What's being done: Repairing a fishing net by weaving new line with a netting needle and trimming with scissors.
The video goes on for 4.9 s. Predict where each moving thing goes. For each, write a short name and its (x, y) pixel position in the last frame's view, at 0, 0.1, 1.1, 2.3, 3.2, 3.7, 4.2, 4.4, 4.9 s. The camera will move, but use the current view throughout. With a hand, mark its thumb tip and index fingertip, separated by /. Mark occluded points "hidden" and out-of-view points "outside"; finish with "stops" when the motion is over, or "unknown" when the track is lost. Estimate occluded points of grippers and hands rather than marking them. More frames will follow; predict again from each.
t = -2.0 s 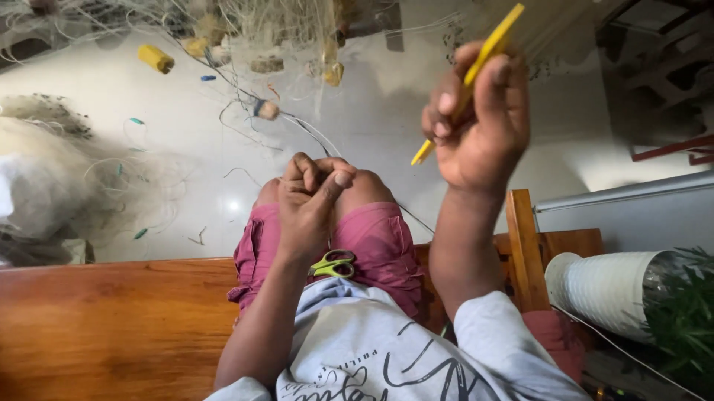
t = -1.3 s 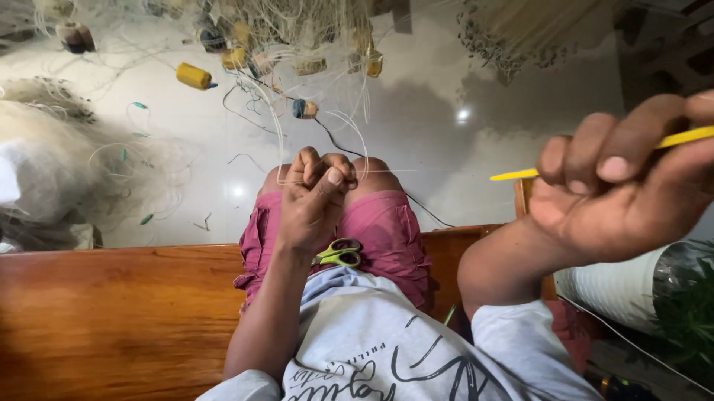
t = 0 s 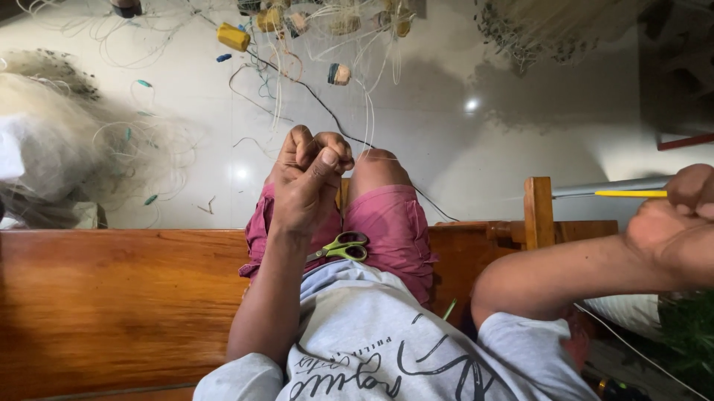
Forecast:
yellow netting needle: (658, 194) (655, 193) (411, 168) (418, 183) (414, 155) (344, 291) (388, 177) (381, 173) (427, 200)
nylon fishing net with floats: (324, 56) (320, 58) (307, 74) (294, 73) (311, 75) (308, 57) (309, 49) (311, 52) (315, 65)
left hand: (333, 154)/(305, 162) (331, 155)/(303, 162) (340, 183)/(327, 181) (351, 181)/(328, 196) (358, 189)/(331, 194) (359, 153)/(332, 163) (357, 164)/(330, 170) (358, 170)/(330, 178) (364, 169)/(340, 179)
right hand: outside outside/(712, 222) (375, 165)/(372, 167) (371, 173)/(372, 169) (377, 169)/(376, 135) (334, 347)/(332, 347) (395, 186)/(388, 177) (387, 180)/(383, 168) (413, 199)/(404, 176)

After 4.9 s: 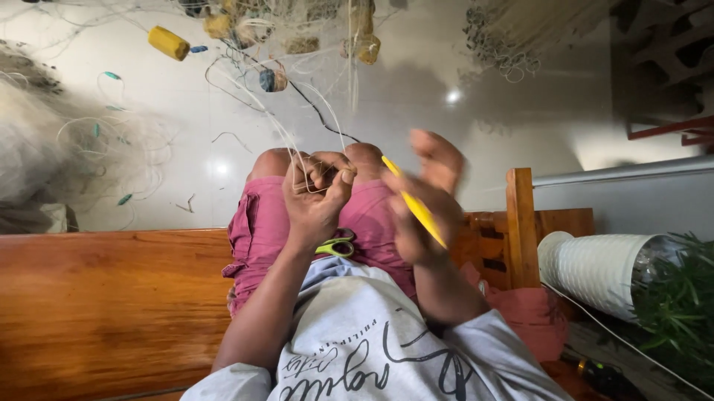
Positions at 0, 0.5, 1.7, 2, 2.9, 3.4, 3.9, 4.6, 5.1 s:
yellow netting needle: (415, 204) (413, 204) (381, 216) (373, 264) (331, 183) (370, 179) (501, 250) (358, 155) (327, 195)
nylon fishing net with floats: (296, 61) (289, 58) (277, 49) (278, 54) (285, 46) (278, 41) (276, 50) (270, 49) (281, 47)
left hand: (349, 170)/(325, 180) (338, 163)/(311, 175) (307, 170)/(282, 176) (313, 194)/(273, 180) (294, 199)/(313, 176) (327, 168)/(299, 171) (325, 156)/(293, 170) (266, 185)/(283, 181) (292, 200)/(317, 175)
right hand: (401, 203)/(392, 179) (409, 218)/(395, 196) (367, 219)/(378, 236) (363, 276)/(357, 266) (332, 190)/(332, 164) (363, 203)/(368, 211) (454, 259)/(432, 249) (361, 154)/(358, 141) (321, 186)/(317, 159)

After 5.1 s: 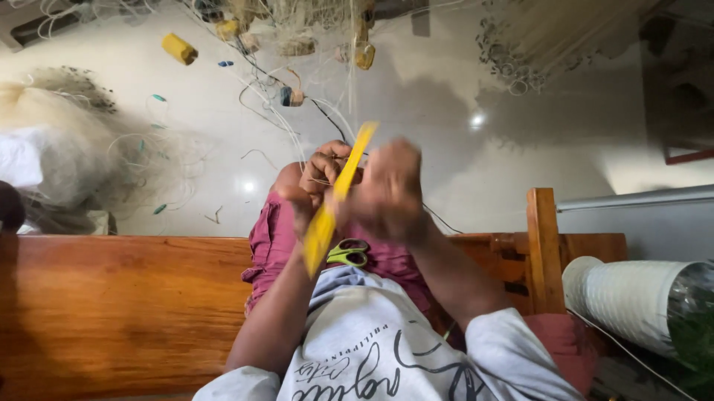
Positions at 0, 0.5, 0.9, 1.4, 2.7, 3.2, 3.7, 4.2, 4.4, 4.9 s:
yellow netting needle: (339, 195) (375, 219) (451, 318) (436, 168) (424, 204) (376, 167) (358, 153) (418, 192) (554, 192) (387, 253)
nylon fishing net with floats: (303, 65) (313, 66) (318, 72) (300, 60) (307, 27) (302, 53) (289, 53) (294, 48) (298, 50) (311, 58)
left hand: (307, 200)/(332, 180) (338, 187)/(313, 185) (326, 190)/(309, 189) (293, 169)/(278, 179) (332, 161)/(306, 174) (352, 191)/(297, 183) (325, 180)/(296, 183) (330, 158)/(326, 176) (335, 157)/(315, 175) (316, 167)/(300, 184)
right hand: (334, 187)/(331, 162) (368, 232)/(363, 233) (430, 328)/(411, 309) (422, 196)/(413, 153) (402, 223)/(404, 210) (391, 165)/(384, 152) (365, 150)/(364, 146) (371, 187)/(365, 142) (527, 198)/(506, 174) (369, 251)/(359, 243)

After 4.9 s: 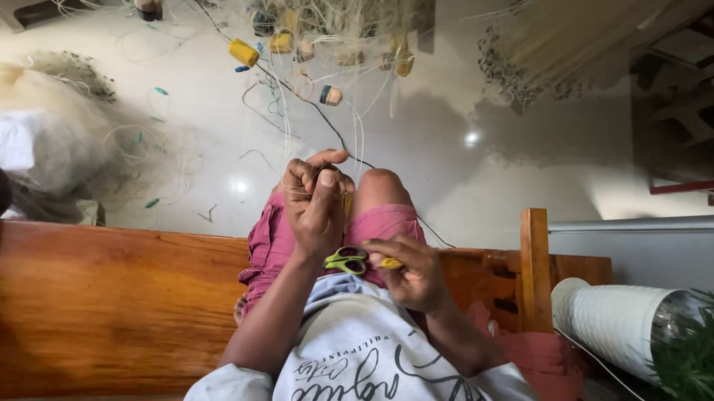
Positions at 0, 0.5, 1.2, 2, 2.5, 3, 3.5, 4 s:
yellow netting needle: (390, 263) (364, 275) (404, 311) (359, 130) (531, 164) (395, 263) (445, 210) (435, 164)
nylon fishing net with floats: (332, 67) (323, 73) (296, 56) (316, 43) (348, 52) (354, 64) (312, 68) (285, 64)
left hand: (328, 173)/(310, 188) (328, 184)/(308, 197) (342, 166)/(311, 192) (341, 137)/(318, 166) (377, 150)/(343, 158) (359, 155)/(332, 176) (301, 173)/(288, 181) (287, 170)/(275, 179)
right hand: (372, 259)/(364, 250) (347, 266)/(336, 259) (390, 306)/(351, 278) (359, 145)/(367, 93) (516, 192)/(524, 163) (373, 260)/(367, 256) (448, 249)/(422, 194) (448, 160)/(438, 125)

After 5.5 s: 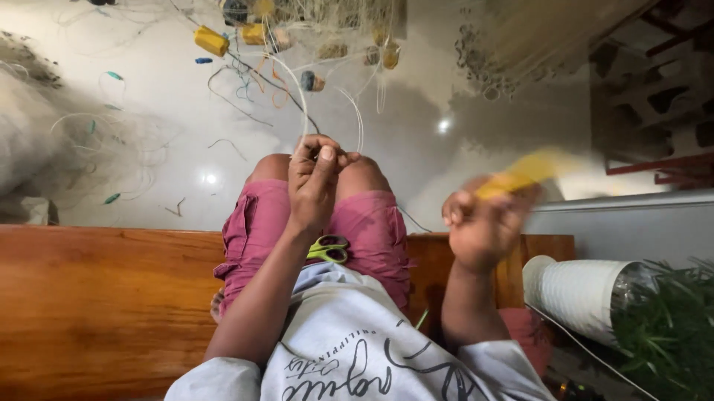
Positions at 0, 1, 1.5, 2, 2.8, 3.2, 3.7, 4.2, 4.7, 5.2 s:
yellow netting needle: (515, 178) (362, 193) (387, 114) (548, 174) (374, 103) (380, 81) (357, 256) (403, 151) (389, 152) (355, 151)
nylon fishing net with floats: (324, 58) (283, 67) (279, 68) (289, 69) (305, 77) (303, 75) (292, 56) (300, 62) (307, 57) (319, 53)
left hand: (329, 150)/(334, 146) (296, 152)/(305, 159) (294, 153)/(296, 172) (317, 164)/(312, 173) (328, 168)/(312, 179) (330, 163)/(312, 180) (339, 166)/(311, 179) (308, 151)/(309, 168) (312, 150)/(313, 169) (338, 151)/(334, 164)
right hand: (506, 206)/(497, 183) (387, 202)/(370, 185) (372, 118)/(350, 122) (496, 179)/(515, 159) (353, 130)/(333, 122) (347, 106)/(329, 104) (346, 263)/(327, 222) (394, 155)/(393, 145) (388, 148)/(396, 144) (360, 168)/(369, 123)

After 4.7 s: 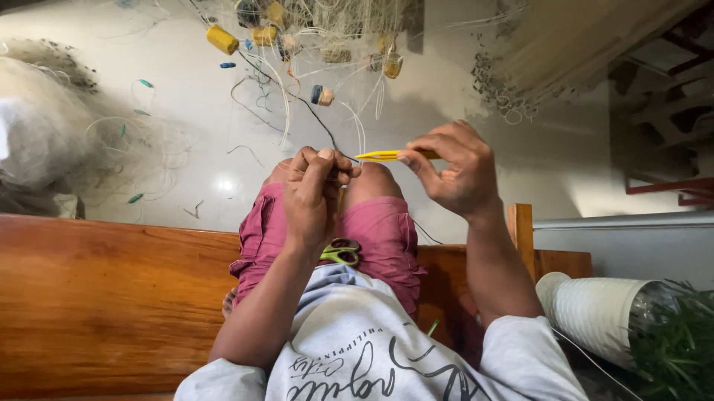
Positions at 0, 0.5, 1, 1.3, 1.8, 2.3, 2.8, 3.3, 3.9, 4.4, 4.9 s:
yellow netting needle: (402, 155) (370, 153) (530, 182) (421, 213) (436, 230) (549, 227) (382, 163) (379, 146) (529, 196) (414, 229) (425, 262)
nylon fishing net with floats: (329, 65) (340, 61) (335, 67) (336, 66) (326, 67) (299, 60) (280, 55) (285, 55) (336, 58) (369, 65) (372, 66)
left hand: (329, 151)/(329, 169) (353, 153)/(349, 165) (348, 145)/(350, 163) (360, 156)/(344, 168) (365, 165)/(337, 177) (318, 144)/(330, 164) (311, 134)/(315, 155) (326, 136)/(333, 156) (365, 148)/(369, 164) (361, 157)/(355, 172) (380, 161)/(364, 174)
right hand: (401, 151)/(409, 148) (374, 168)/(384, 126) (522, 208)/(498, 189) (407, 225)/(407, 222) (397, 232)/(381, 227) (561, 230)/(551, 200) (389, 165)/(385, 155) (388, 149)/(384, 134) (508, 214)/(509, 186) (398, 237)/(391, 225) (390, 254)/(377, 247)

